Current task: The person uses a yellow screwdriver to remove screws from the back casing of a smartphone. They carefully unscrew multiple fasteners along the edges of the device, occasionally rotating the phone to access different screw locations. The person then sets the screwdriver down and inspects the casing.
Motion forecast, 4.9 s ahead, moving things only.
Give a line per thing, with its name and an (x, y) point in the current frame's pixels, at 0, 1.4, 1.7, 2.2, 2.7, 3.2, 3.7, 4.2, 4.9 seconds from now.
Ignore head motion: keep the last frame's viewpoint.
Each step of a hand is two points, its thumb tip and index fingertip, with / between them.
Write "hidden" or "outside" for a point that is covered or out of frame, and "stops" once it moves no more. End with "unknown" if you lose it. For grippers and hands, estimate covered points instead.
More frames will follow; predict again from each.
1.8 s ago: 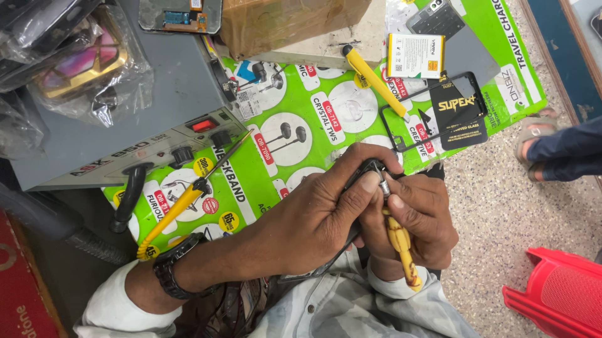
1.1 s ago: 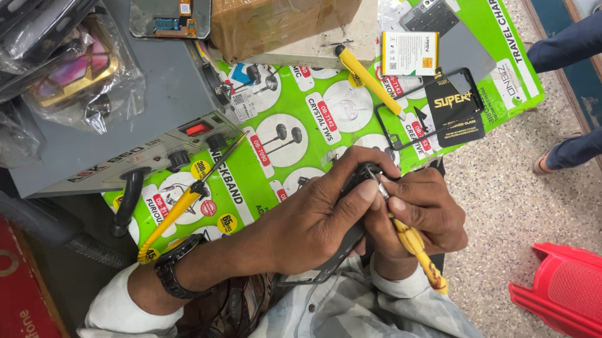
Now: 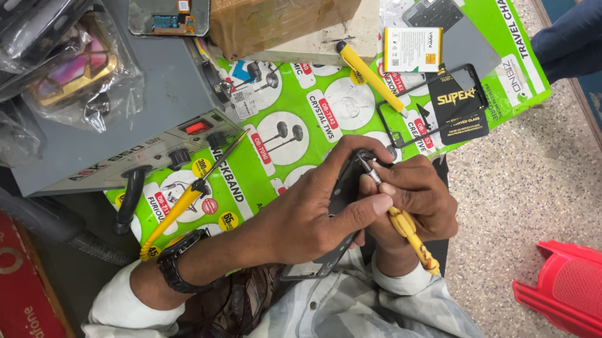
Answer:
black smartphone casing: (337, 214) (337, 215) (335, 211) (328, 217) (338, 246) (338, 253) (336, 249) (317, 195) (310, 198)
yellow screwdriver with silver tip: (403, 222) (407, 224) (402, 205) (399, 230) (474, 248) (481, 254) (477, 252) (397, 185) (388, 195)
left hand: (387, 203)/(388, 161) (382, 200)/(387, 161) (381, 189)/(381, 152) (367, 219)/(382, 164) (328, 148)/(387, 189) (308, 140)/(388, 199) (304, 137)/(386, 195) (296, 106)/(369, 136) (294, 108)/(364, 139)
right hand: (363, 182)/(385, 186) (357, 183)/(383, 190) (358, 163)/(383, 175) (347, 192)/(376, 199) (444, 231)/(476, 229) (465, 254)/(484, 240) (450, 241)/(476, 233) (346, 148)/(364, 150) (337, 160)/(355, 162)

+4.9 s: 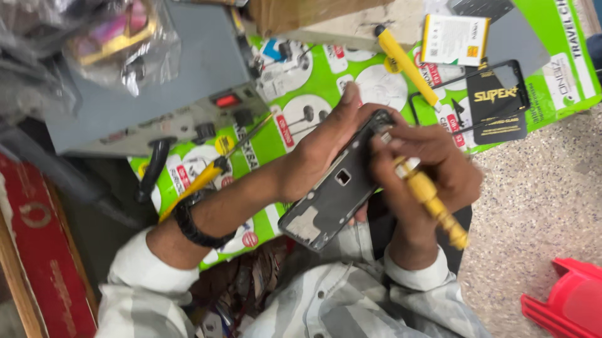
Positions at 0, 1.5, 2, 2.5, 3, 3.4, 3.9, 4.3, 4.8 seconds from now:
black smartphone casing: (339, 182) (328, 142) (331, 143) (334, 191) (361, 157) (361, 149) (363, 123) (356, 105) (358, 105)
yellow screwdriver with silver tip: (422, 189) (349, 231) (352, 232) (429, 174) (441, 181) (418, 176) (413, 178) (412, 181) (399, 158)
left hand: (338, 85)/(401, 129) (301, 57)/(369, 91) (302, 57)/(368, 95) (345, 101)/(383, 127) (351, 124)/(342, 94) (360, 123)/(355, 106) (362, 112)/(359, 93) (358, 110)/(354, 93) (358, 110)/(354, 99)
right hand: (371, 147)/(391, 150) (299, 200)/(314, 203) (304, 206)/(324, 203) (382, 155)/(395, 158) (413, 156)/(423, 150) (399, 157)/(413, 151) (389, 165)/(401, 160) (388, 174)/(400, 161) (376, 152)/(393, 136)

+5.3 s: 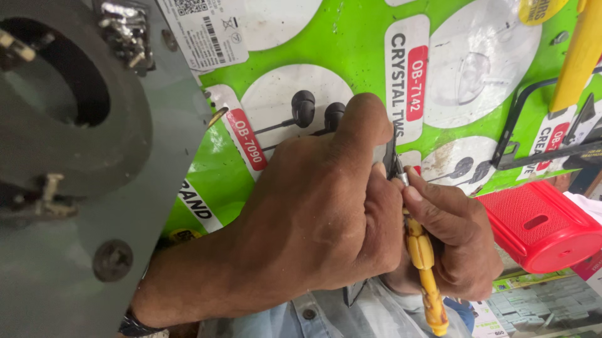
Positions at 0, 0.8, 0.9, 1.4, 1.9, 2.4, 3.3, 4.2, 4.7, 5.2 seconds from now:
yellow screwdriver with silver tip: (420, 249) (426, 246) (425, 245) (420, 242) (425, 240) (422, 239) (423, 239) (457, 223) (448, 226) (449, 224)
left hand: (381, 179)/(373, 156) (378, 173)/(380, 138) (379, 174)/(380, 139) (382, 175)/(374, 152) (375, 173)/(373, 141) (378, 172)/(372, 145) (380, 175)/(371, 151) (378, 179)/(366, 156) (383, 176)/(369, 138) (382, 172)/(369, 135)
right hand: (383, 200)/(425, 182) (392, 193)/(419, 193) (392, 192)/(422, 193) (381, 198)/(421, 187) (405, 171)/(430, 183) (392, 186)/(416, 184) (390, 190)/(426, 187) (406, 163)/(439, 166) (407, 156)/(431, 167) (407, 148)/(432, 168)

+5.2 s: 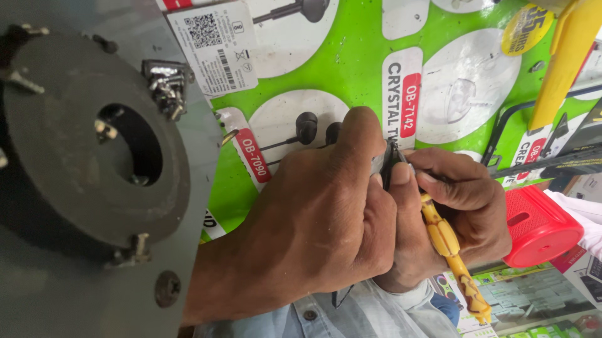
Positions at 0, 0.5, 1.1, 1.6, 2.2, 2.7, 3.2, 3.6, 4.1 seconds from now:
black smartphone casing: (383, 171) (384, 167) (386, 165) (383, 169) (386, 163) (388, 159) stops
yellow screwdriver with silver tip: (441, 236) (440, 235) (438, 239) (458, 241) (448, 226) (444, 225) (446, 223) (439, 231) (428, 235)
left hand: (380, 187)/(368, 152) (382, 183)/(371, 145) (381, 181)/(375, 137) (372, 174)/(370, 122) (380, 174)/(374, 141) (385, 171)/(376, 138) (383, 167)/(380, 132) (404, 169)/(385, 138) (396, 167)/(383, 134)
right hand: (404, 161)/(426, 181) (406, 158)/(434, 185) (402, 164)/(428, 189) (418, 173)/(449, 193) (411, 155)/(439, 175) (412, 150)/(441, 170) (411, 153)/(437, 170) (407, 151)/(428, 179) (400, 152)/(420, 180)

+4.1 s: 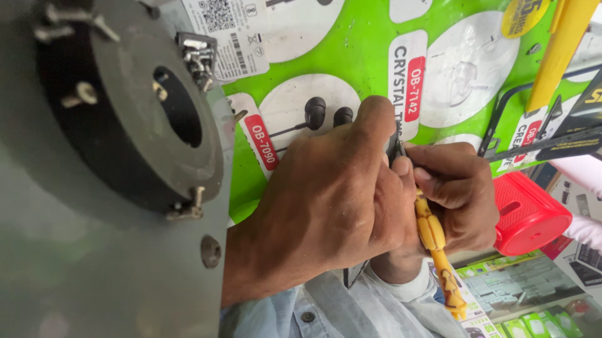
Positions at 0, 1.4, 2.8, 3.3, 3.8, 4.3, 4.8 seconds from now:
black smartphone casing: (392, 152) (392, 162) (404, 161) (402, 163) (401, 170) (383, 237) outside
yellow screwdriver with silver tip: (431, 231) (431, 228) (422, 231) (421, 228) (426, 249) (413, 242) outside
left hand: (400, 163)/(388, 130) (402, 166)/(387, 153) (394, 171)/(395, 147) (402, 174)/(396, 145) (398, 165)/(402, 137) (383, 171)/(404, 134) unknown
right hand: (402, 148)/(423, 176) (399, 155)/(423, 174) (401, 190)/(425, 194) (403, 189)/(424, 192) (409, 191)/(428, 193) (393, 211)/(407, 222) (557, 318)/outside

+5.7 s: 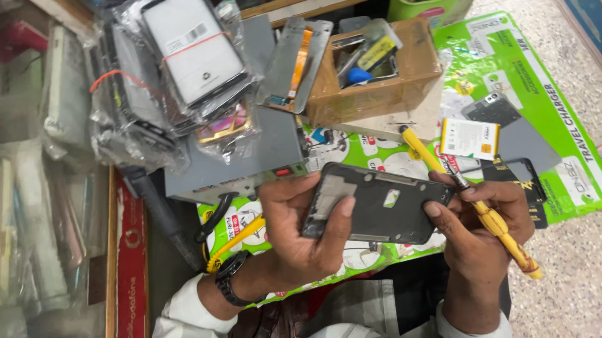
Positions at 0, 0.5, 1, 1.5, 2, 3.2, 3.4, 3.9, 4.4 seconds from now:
black smartphone casing: (378, 203) (365, 189) (361, 182) (358, 168) (355, 164) (358, 202) (360, 202) (362, 202) (364, 199)
yellow screwdriver with silver tip: (492, 221) (468, 225) (454, 241) (424, 241) (416, 238) (360, 283) (357, 285) (358, 286) (364, 278)
left hand: (345, 204)/(311, 179) (347, 199)/(315, 151) (331, 198)/(312, 136) (303, 154)/(352, 131) (300, 146)/(362, 146) (346, 167)/(380, 192) (346, 167)/(381, 192) (349, 170)/(378, 190) (345, 167)/(382, 188)
right hand: (432, 200)/(469, 198) (416, 210)/(451, 203) (401, 219)/(438, 217) (374, 221)/(409, 216) (372, 223)/(406, 216) (332, 257)/(333, 251) (331, 256)/(332, 252) (332, 255)/(336, 254) (334, 248)/(339, 246)

